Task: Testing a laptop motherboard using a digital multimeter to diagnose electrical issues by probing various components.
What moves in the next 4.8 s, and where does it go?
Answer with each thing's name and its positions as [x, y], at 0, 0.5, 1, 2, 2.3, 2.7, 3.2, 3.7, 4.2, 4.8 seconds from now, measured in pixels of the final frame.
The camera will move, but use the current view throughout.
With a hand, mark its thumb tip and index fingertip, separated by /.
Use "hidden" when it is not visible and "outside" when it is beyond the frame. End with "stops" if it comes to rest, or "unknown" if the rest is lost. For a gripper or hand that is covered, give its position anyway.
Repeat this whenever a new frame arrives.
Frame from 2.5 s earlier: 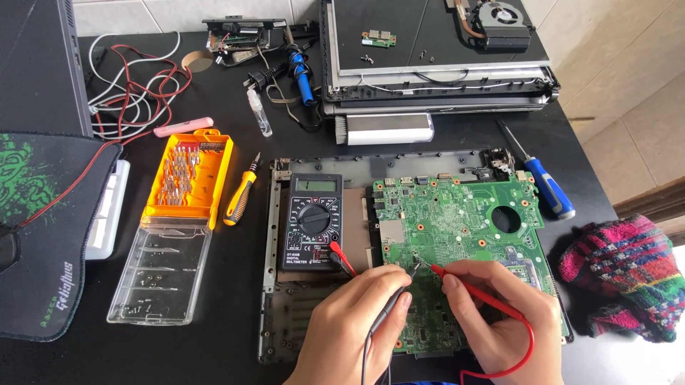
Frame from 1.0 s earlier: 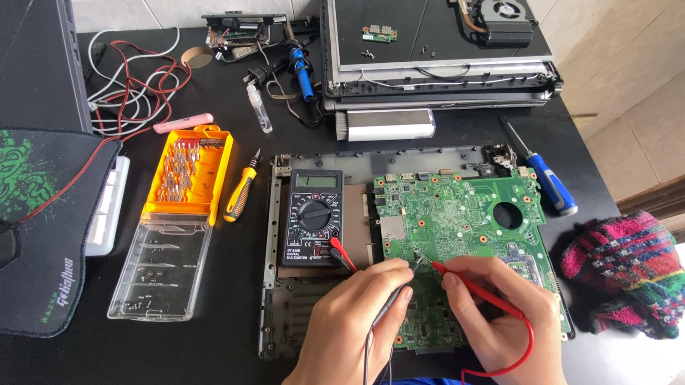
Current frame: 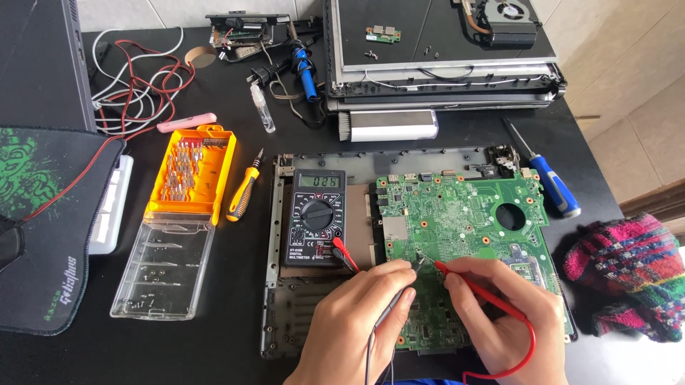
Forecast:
red multimeter probe: [479, 290] [480, 291] [480, 291] [474, 324] [466, 327] [463, 326] [460, 324] [461, 325] [460, 325] [462, 308]
black multimeter probe: [391, 303] [392, 305] [386, 311] [367, 333] stops
left hand: [411, 295]/[415, 279] [414, 296]/[417, 278] [404, 300]/[408, 284] [386, 314]/[390, 306] stops
right hand: [451, 279]/[446, 278] [450, 278]/[446, 277] [450, 278]/[444, 276] [444, 304]/[444, 306] [432, 302]/[435, 308] [430, 303]/[433, 310] [430, 303]/[432, 306] [433, 304]/[434, 309] [433, 305]/[433, 308] [433, 288]/[433, 289]

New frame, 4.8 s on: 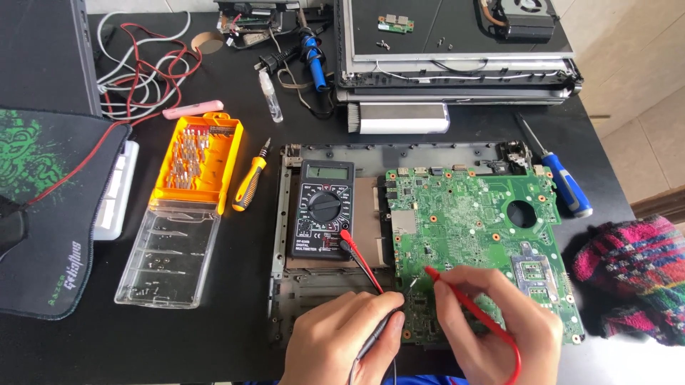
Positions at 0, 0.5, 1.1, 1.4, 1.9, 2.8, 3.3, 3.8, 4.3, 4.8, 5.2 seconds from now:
red multimeter probe: [471, 306] [459, 295] [457, 296] [457, 295] [458, 296] [458, 296] [458, 294] [459, 294] [459, 294] [499, 306] [510, 337]
right hand: [441, 285]/[442, 286] [431, 279]/[430, 280] [431, 280]/[430, 280] [430, 279]/[431, 280] [433, 279]/[432, 281] [433, 280]/[431, 282] [434, 280]/[431, 281] [433, 279]/[432, 280] [432, 280]/[432, 281] [461, 293]/[463, 285] [469, 316]/[467, 316]

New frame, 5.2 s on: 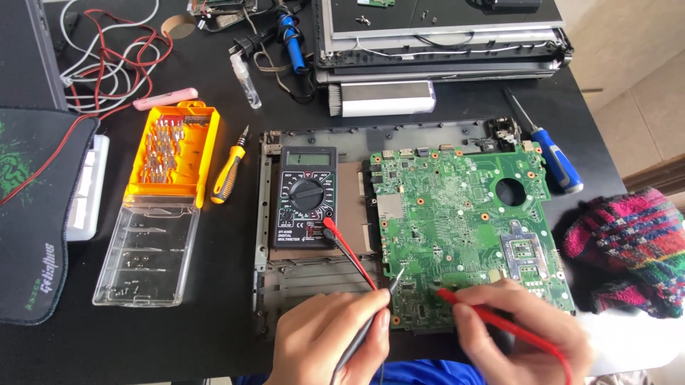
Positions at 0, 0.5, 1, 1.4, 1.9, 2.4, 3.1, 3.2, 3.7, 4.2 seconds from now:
red multimeter probe: [498, 321] [479, 294] [479, 301] [468, 304] stops
black multimeter probe: [362, 332] [360, 333] [352, 309] [361, 310] stops
left hand: [383, 310]/[386, 298] [381, 312]/[385, 305] [383, 295]/[384, 290] [388, 296]/[391, 291] stops
right hand: [456, 302]/[454, 301] [446, 279]/[443, 281] [445, 287]/[443, 292] [435, 289]/[435, 288] stops

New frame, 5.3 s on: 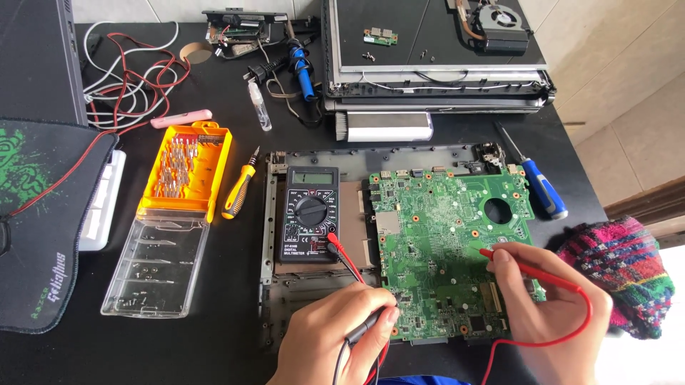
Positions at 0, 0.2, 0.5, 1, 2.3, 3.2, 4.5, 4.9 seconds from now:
red multimeter probe: [531, 271] [529, 269] [527, 269] [527, 274] [522, 274] [521, 275] [506, 269] [513, 274]
right hand: [504, 255]/[494, 251] [503, 255]/[491, 251] [501, 255]/[491, 253] [504, 254]/[493, 251] [500, 254]/[492, 252] [494, 256]/[488, 254] [481, 259]/[473, 248] [489, 257]/[477, 259]

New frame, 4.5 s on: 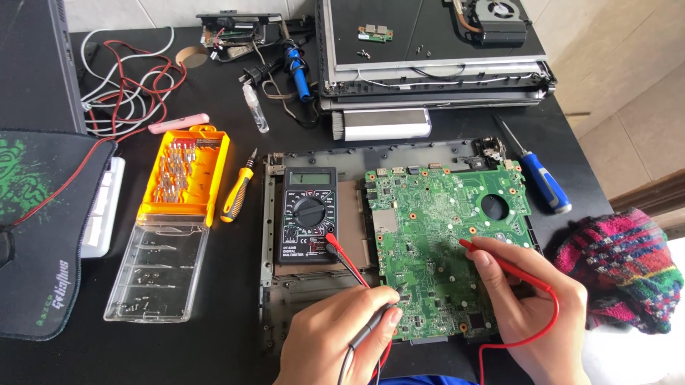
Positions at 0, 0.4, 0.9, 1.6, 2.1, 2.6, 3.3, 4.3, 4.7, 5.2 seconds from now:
red multimeter probe: [506, 265] [513, 270] [514, 272] [515, 272] [515, 271] [516, 271] [521, 275] [513, 273] stops
black multimeter probe: [369, 324] [370, 325] [369, 326] [367, 326] [368, 325] [368, 325] [422, 297] [425, 280] stops
left hand: [394, 311]/[392, 303] [394, 311]/[394, 303] [394, 312]/[392, 304] [392, 310]/[394, 300] [394, 310]/[394, 299] [394, 310]/[393, 299] [448, 289]/[451, 277] [449, 272]/[450, 257] stops
right hand: [480, 256]/[472, 245] [489, 253]/[476, 256] [491, 253]/[479, 256] [491, 252]/[479, 254] [490, 253]/[480, 254] [491, 253]/[480, 253] [499, 255]/[485, 258] [489, 256]/[476, 256] stops

